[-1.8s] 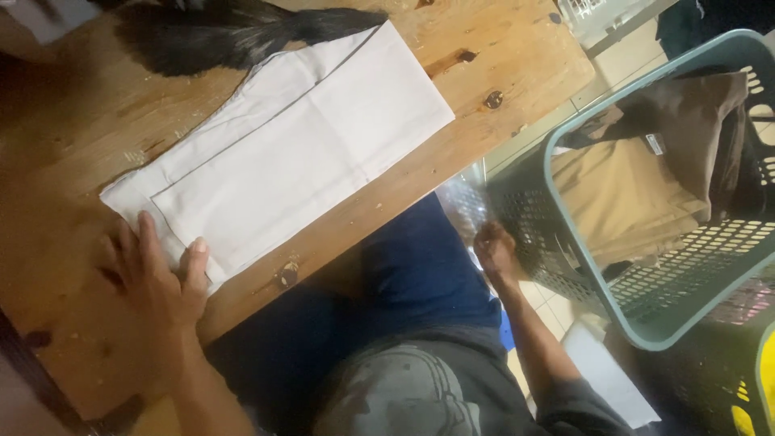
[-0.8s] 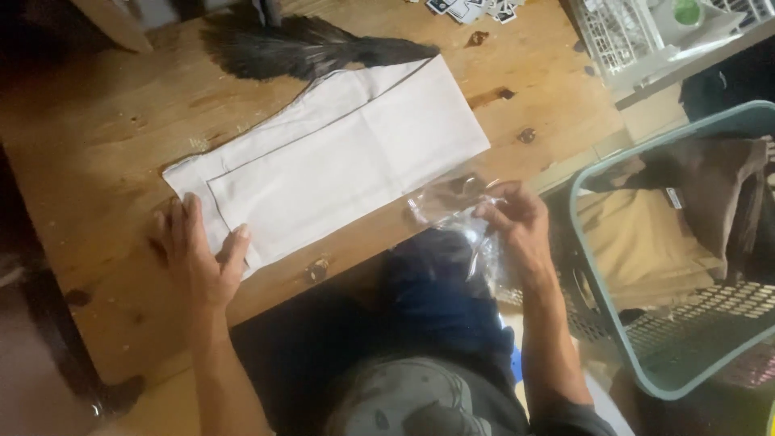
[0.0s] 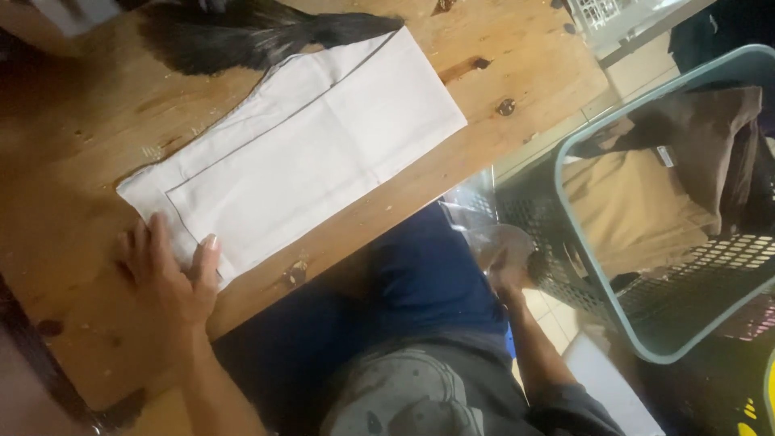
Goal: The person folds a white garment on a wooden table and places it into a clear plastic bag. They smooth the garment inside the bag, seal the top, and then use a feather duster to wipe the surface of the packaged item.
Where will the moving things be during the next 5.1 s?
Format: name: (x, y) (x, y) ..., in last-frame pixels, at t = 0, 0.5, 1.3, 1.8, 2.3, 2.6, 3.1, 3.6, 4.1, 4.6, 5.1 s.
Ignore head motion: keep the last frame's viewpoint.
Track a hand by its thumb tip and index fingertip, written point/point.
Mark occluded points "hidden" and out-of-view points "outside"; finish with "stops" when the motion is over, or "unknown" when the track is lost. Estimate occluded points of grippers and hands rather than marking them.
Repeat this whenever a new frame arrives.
clear plastic bag: hidden hidden hidden hidden (482, 214) (498, 221) (463, 196) (402, 136) (380, 122) (284, 153) (277, 157)
left hand: (211, 243)/(158, 217) (213, 240)/(161, 215) (214, 238)/(164, 215) (214, 238)/(161, 215) (213, 236)/(162, 213) (214, 237)/(161, 212) (212, 239)/(158, 215) (220, 238)/(156, 215) (219, 240)/(153, 216) (214, 239)/(161, 213) (192, 240)/(165, 229)
right hand: (499, 259)/(507, 252) (461, 206)/(481, 185) (477, 174)/(471, 172) (486, 172)/(488, 175) (513, 201)/(505, 196) (553, 203)/(529, 205) (536, 136)/(524, 125) (511, 54)/(483, 57) (352, 181)/(358, 110) (280, 199)/(282, 197) (281, 204)/(263, 191)

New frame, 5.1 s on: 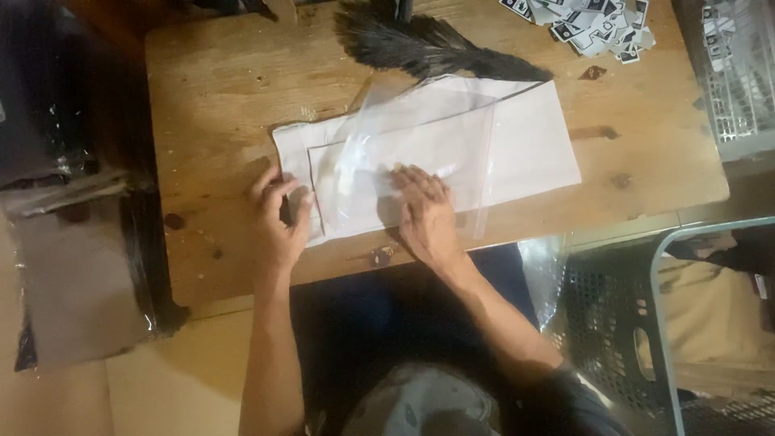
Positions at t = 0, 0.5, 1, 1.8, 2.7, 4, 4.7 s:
clear plastic bag: (414, 155) (411, 156) (383, 170) (374, 168) stops
left hand: (316, 198)/(301, 181) (322, 195)/(320, 190) (265, 192)/(297, 178) (279, 169)/(246, 155) (296, 221)/(263, 200) (295, 203)/(263, 188) (295, 204)/(263, 190)
right hand: (402, 196)/(388, 180) (400, 206)/(391, 181) (386, 235)/(375, 213) (443, 139)/(456, 107) (458, 133)/(456, 120) (457, 131)/(451, 122) (445, 122)/(448, 114)

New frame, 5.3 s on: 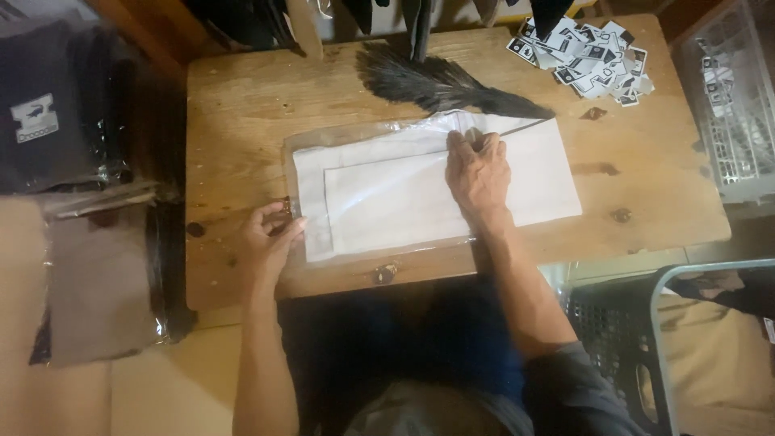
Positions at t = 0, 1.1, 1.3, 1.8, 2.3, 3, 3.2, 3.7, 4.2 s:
clear plastic bag: (381, 190) (380, 190) (377, 192) (377, 192) (375, 195) (338, 200) (304, 209) (304, 204) (313, 201)
left hand: (306, 218)/(278, 204) (418, 166)/(424, 158) (444, 162)/(451, 148) (446, 164)/(454, 148) (443, 169)/(436, 167) (354, 176)/(359, 168) (335, 165)/(333, 158) (437, 157)/(443, 130) (442, 149)/(444, 126)
right hand: (456, 148)/(453, 140) (456, 156)/(454, 137) (456, 156)/(454, 138) (550, 194)/(567, 174) (511, 198)/(521, 193) (537, 174)/(536, 157) (536, 180)/(536, 163) (499, 184)/(529, 178) (466, 219)/(491, 199)

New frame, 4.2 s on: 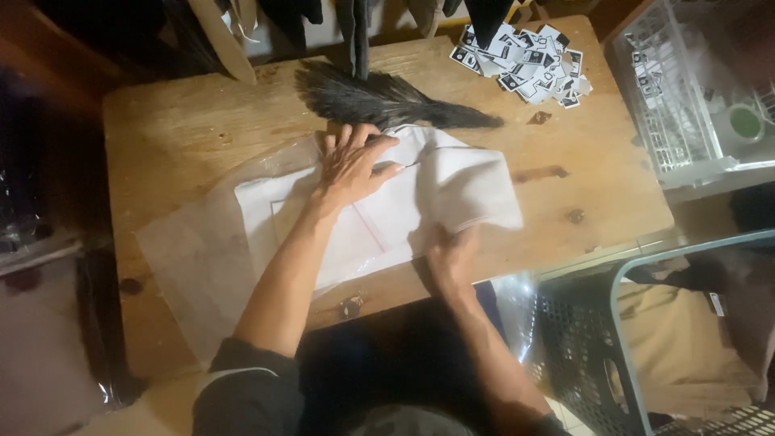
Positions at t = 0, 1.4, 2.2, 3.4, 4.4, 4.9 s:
white folded garment: (387, 208) (337, 216) (329, 216) (334, 218) (328, 218) (338, 221)
clear plastic bag: (260, 242) (210, 255) (210, 255) (210, 255) (210, 255) (203, 245)
left hand: (395, 168)/(394, 144) (330, 218)/(307, 187) (329, 209)/(284, 183) (317, 200)/(313, 171) (323, 214)/(294, 173) (270, 232)/(254, 203)
right hand: (428, 234)/(450, 211) (400, 225)/(396, 181) (354, 167)/(364, 141) (381, 297)/(369, 274) (337, 169)/(369, 137) (337, 188)/(365, 155)

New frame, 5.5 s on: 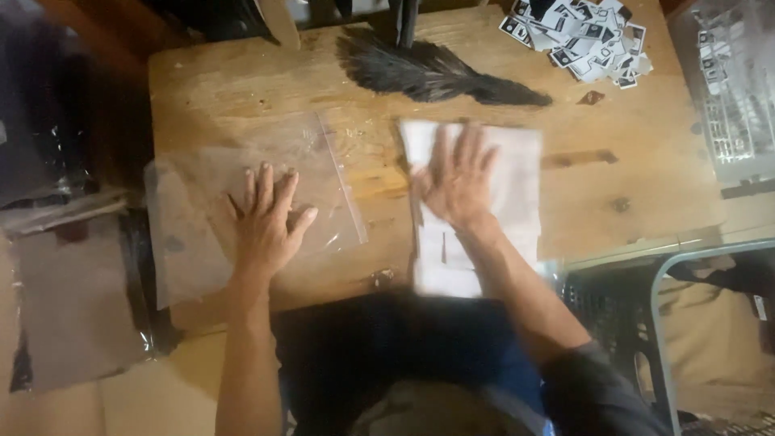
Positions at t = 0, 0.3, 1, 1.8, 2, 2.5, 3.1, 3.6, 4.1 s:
white folded garment: (475, 208) (470, 221) (433, 197) (432, 200) (436, 199) (457, 226) (473, 218) (469, 214) (469, 208)
clear plastic bag: (254, 206) (243, 208) (239, 207) (239, 217) (242, 216) (246, 215) (243, 216) (241, 210) (248, 207)
left hand: (317, 215)/(294, 173) (324, 214)/(306, 174) (335, 236)/(327, 193) (339, 230)/(325, 199) (347, 214)/(336, 203) (357, 219)/(336, 209) (330, 210)/(331, 205) (330, 215)/(335, 200) (343, 199)/(325, 196)
right hand: (414, 167)/(442, 124) (400, 229)/(403, 186) (355, 216)/(357, 168) (354, 233)/(350, 170) (371, 291)/(355, 215) (415, 294)/(384, 242) (419, 257)/(410, 219) (384, 262)/(390, 216) (338, 180)/(355, 173)

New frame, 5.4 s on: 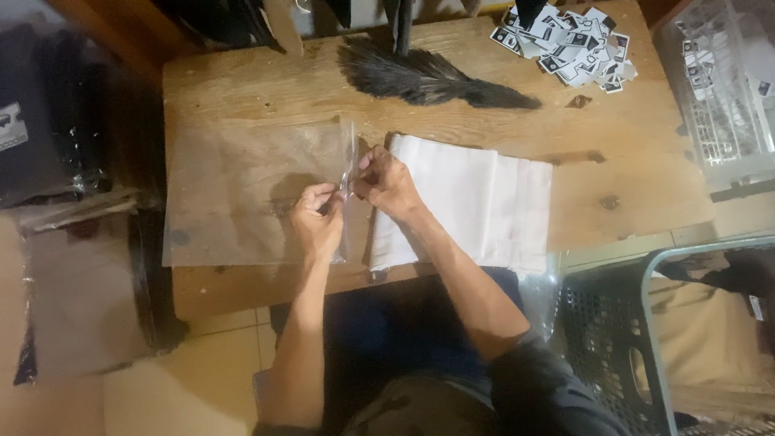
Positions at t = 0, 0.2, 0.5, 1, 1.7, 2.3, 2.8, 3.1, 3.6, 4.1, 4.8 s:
white folded garment: (465, 203) (465, 203) (465, 203) (465, 203) (465, 203) (465, 203) (465, 203) (460, 202) (474, 228) (446, 226) (422, 195)
clear plastic bag: (260, 194) (259, 195) (261, 195) (261, 196) (261, 192) (267, 190) (267, 186) (270, 190) (277, 188) (275, 188) (260, 194)
left hand: (340, 194)/(334, 186) (332, 195)/(328, 187) (330, 196)/(323, 185) (334, 198)/(328, 189) (319, 190)/(311, 181) (296, 179)/(294, 169) (307, 179)/(298, 167) (342, 199)/(337, 185) (345, 190)/(338, 177) (342, 193)/(342, 189) (328, 222)/(327, 211)
right hand: (356, 187)/(361, 171) (358, 187)/(364, 170) (359, 190)/(357, 188) (353, 167)/(358, 162) (344, 241)/(353, 237) (352, 238)/(356, 238) (354, 291)/(347, 232) (400, 263)/(380, 223) (445, 276)/(423, 250) (415, 290)/(392, 266) (363, 272)/(359, 239)

